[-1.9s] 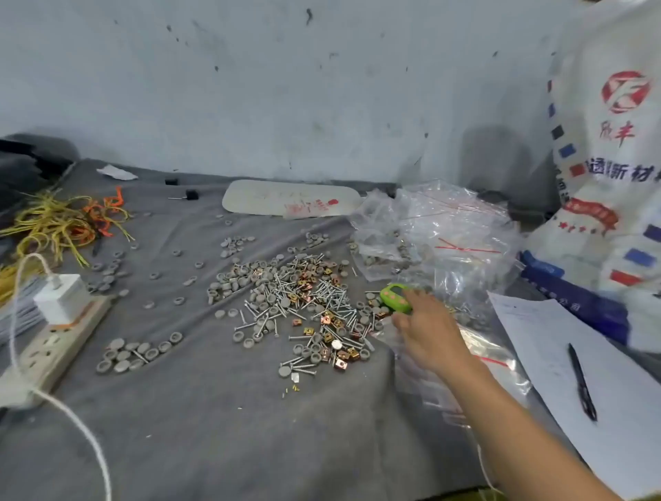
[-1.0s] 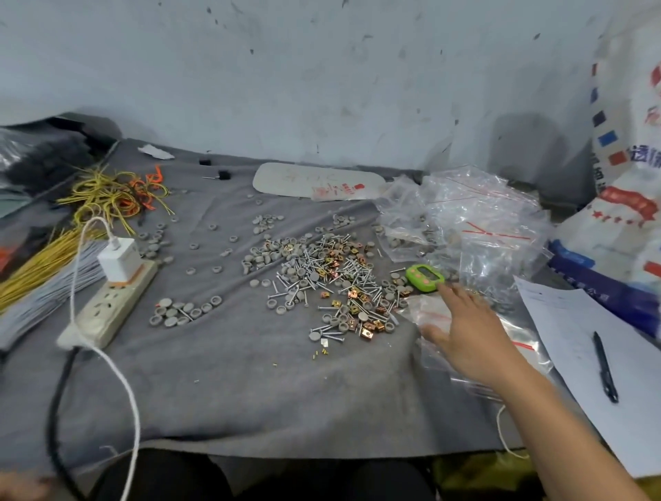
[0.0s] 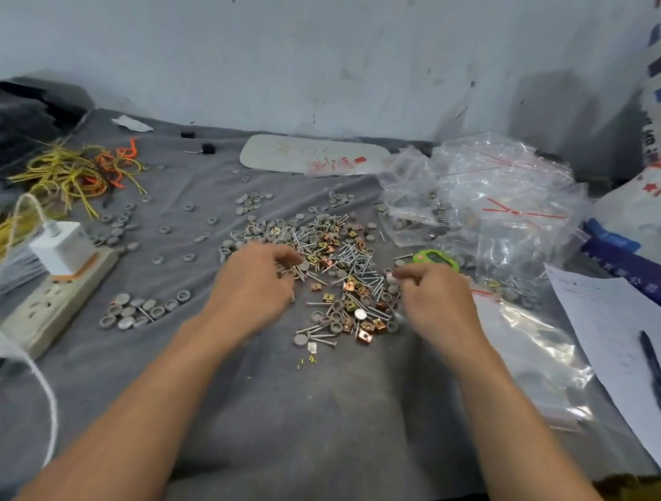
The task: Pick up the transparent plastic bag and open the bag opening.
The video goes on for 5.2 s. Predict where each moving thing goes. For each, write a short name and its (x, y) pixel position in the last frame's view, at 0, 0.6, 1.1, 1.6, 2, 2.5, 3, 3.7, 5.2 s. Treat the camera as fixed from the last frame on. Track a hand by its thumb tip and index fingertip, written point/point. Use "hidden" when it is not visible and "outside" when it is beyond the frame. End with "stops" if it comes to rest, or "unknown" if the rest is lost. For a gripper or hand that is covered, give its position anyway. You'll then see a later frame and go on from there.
clear zip bag with red seal: (405, 281) (368, 288) (338, 293) (329, 305) (321, 265) (316, 267) (317, 259) (297, 256) (294, 247)
left hand: (285, 275)/(304, 258) (320, 297)/(329, 242) (312, 273)/(319, 273) (295, 311)/(305, 303) (310, 285)/(312, 277) (324, 297)/(328, 293) (310, 281)/(314, 277) (316, 294)/(311, 299) (331, 308)/(349, 301)
right hand: (407, 278)/(390, 272) (376, 294)/(372, 226) (379, 242)/(336, 263) (349, 289)/(363, 259) (310, 274)/(314, 301) (320, 287)/(306, 309) (317, 284)/(297, 295) (318, 284)/(306, 308) (327, 287)/(313, 264)

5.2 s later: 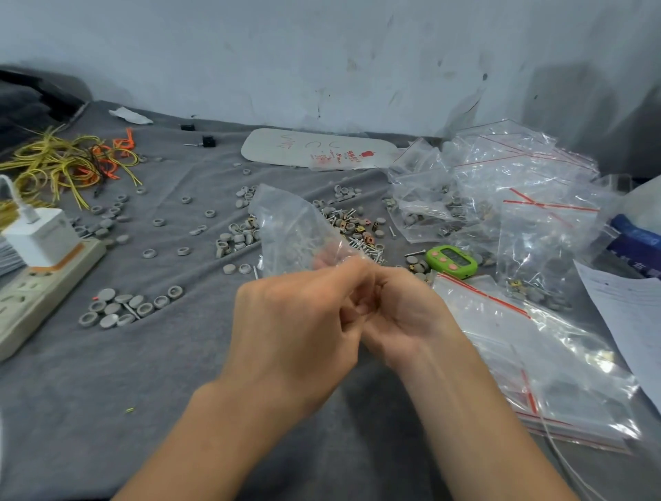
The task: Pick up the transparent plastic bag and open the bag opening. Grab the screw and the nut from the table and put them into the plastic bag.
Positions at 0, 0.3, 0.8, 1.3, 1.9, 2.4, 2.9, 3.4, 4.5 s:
clear zip bag with red seal: (297, 236) (276, 241) (301, 305) (267, 308) (261, 290) (264, 301) (271, 300) (263, 291) (274, 287)
left hand: (340, 305)/(362, 296) (343, 305)/(358, 270) (299, 333)/(329, 253) (252, 322)/(286, 251) (276, 311)/(276, 258) (271, 324)/(275, 254) (286, 320)/(286, 256) (283, 308)/(281, 259) (282, 298)/(280, 248)
right hand: (334, 283)/(318, 257) (317, 270)/(316, 275) (300, 309)/(286, 294) (324, 309)/(311, 309) (335, 284)/(322, 281) (336, 321)/(334, 321) (326, 303)/(322, 293) (294, 288)/(260, 262) (277, 269)/(270, 261)

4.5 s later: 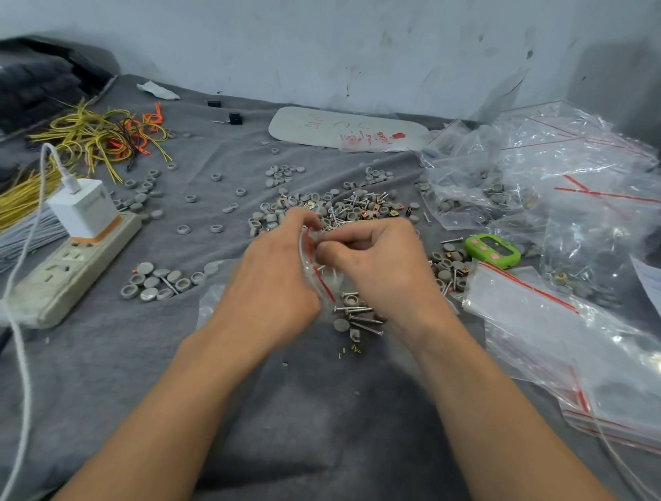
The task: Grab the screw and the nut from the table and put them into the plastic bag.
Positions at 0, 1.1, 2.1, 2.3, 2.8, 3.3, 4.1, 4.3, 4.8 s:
clear zip bag with red seal: (314, 269) (207, 217) (192, 208) (179, 207) (176, 208) (193, 213) (169, 200) (187, 201) (229, 209)
left hand: (321, 280)/(322, 228) (227, 237)/(198, 181) (200, 220)/(175, 188) (183, 218)/(158, 188) (176, 213)/(155, 190) (188, 222)/(174, 194) (170, 204)/(154, 179) (181, 201)/(172, 183) (218, 221)/(219, 183)
right hand: (318, 250)/(312, 241) (286, 230)/(286, 238) (220, 174)/(203, 177) (144, 175)/(139, 172) (182, 220)/(165, 217) (191, 172)/(172, 165) (257, 192)/(237, 195) (248, 201)/(224, 193) (364, 174)/(367, 185)

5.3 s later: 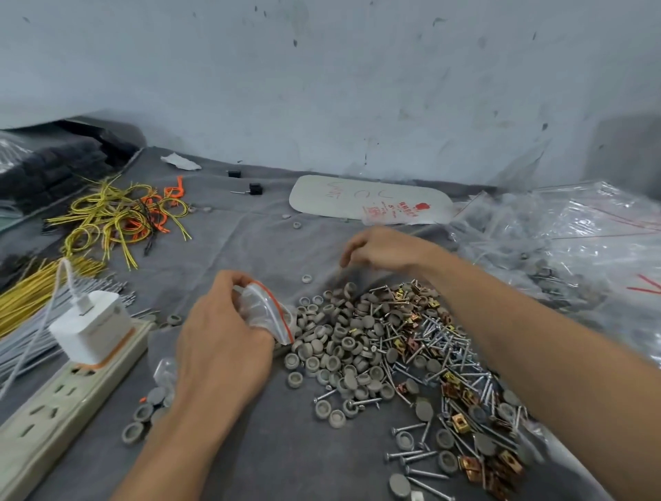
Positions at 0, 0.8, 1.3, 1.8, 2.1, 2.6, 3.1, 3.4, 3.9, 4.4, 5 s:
clear zip bag with red seal: (262, 313) (228, 310) (242, 313) (296, 314) (303, 346) (351, 395) (278, 352) (312, 384) (316, 377) (331, 401) (279, 326)
left hand: (248, 325)/(254, 287) (220, 320)/(217, 281) (232, 325)/(232, 289) (283, 330)/(287, 290) (297, 375)/(312, 304) (394, 450)/(397, 336) (283, 382)/(295, 287) (298, 413)/(319, 309) (346, 423)/(325, 326) (372, 448)/(370, 360) (304, 337)/(254, 265)
right hand: (353, 267)/(336, 272) (305, 229)/(300, 224) (280, 265)/(286, 274) (349, 319)/(327, 315) (379, 324)/(367, 309) (344, 361)/(330, 350) (354, 419)/(341, 413) (356, 399)/(347, 396) (354, 369)/(346, 360) (320, 377)/(312, 380) (364, 395)/(339, 383)

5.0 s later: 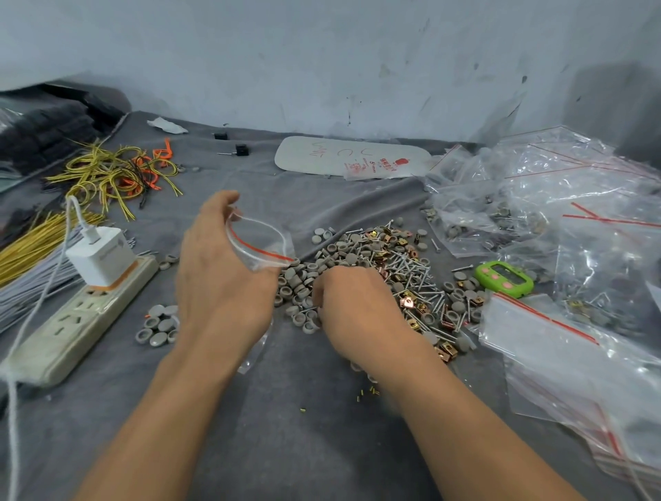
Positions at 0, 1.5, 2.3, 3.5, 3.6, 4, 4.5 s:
clear zip bag with red seal: (258, 246) (122, 223) (72, 218) (190, 285) (189, 286) (222, 277) (305, 295)
left hand: (280, 256)/(234, 194) (164, 239)/(98, 157) (110, 242)/(45, 143) (197, 296)/(179, 250) (199, 297)/(179, 252) (217, 305)/(216, 233) (324, 338)/(312, 236)
right hand: (333, 305)/(313, 298) (169, 331)/(179, 329) (204, 322)/(201, 311) (170, 270)/(172, 264) (180, 270)/(188, 265) (268, 259)/(256, 262) (297, 277)/(291, 264)

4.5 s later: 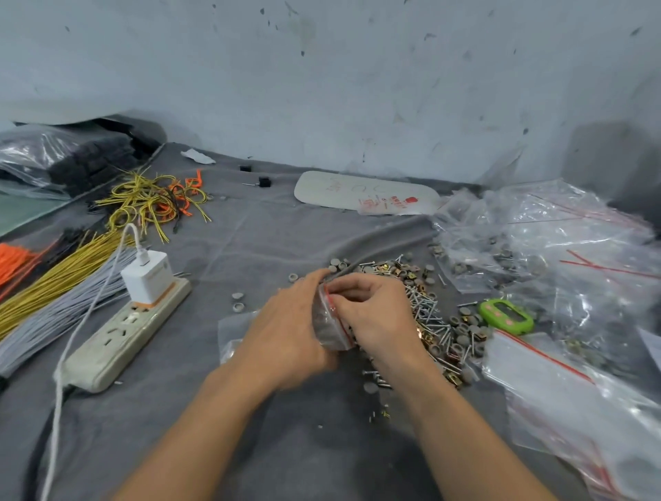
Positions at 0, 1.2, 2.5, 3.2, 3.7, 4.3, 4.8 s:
clear zip bag with red seal: (326, 320) (338, 323) (356, 325) (349, 320) (355, 338) (359, 331) (372, 340)
silver screw: hidden hidden hidden hidden hidden (375, 373) (395, 333)
left hand: (342, 361)/(334, 268) (348, 352)/(350, 261) (371, 359)/(366, 299) (370, 352)/(357, 292) (381, 371)/(375, 305) (376, 365)/(372, 301) (393, 366)/(384, 306)
right hand: (320, 304)/(317, 293) (401, 392)/(390, 382) (403, 305)/(388, 309) (397, 386)/(392, 377) (367, 334)/(349, 325) (395, 387)/(387, 376) (403, 333)/(399, 334)

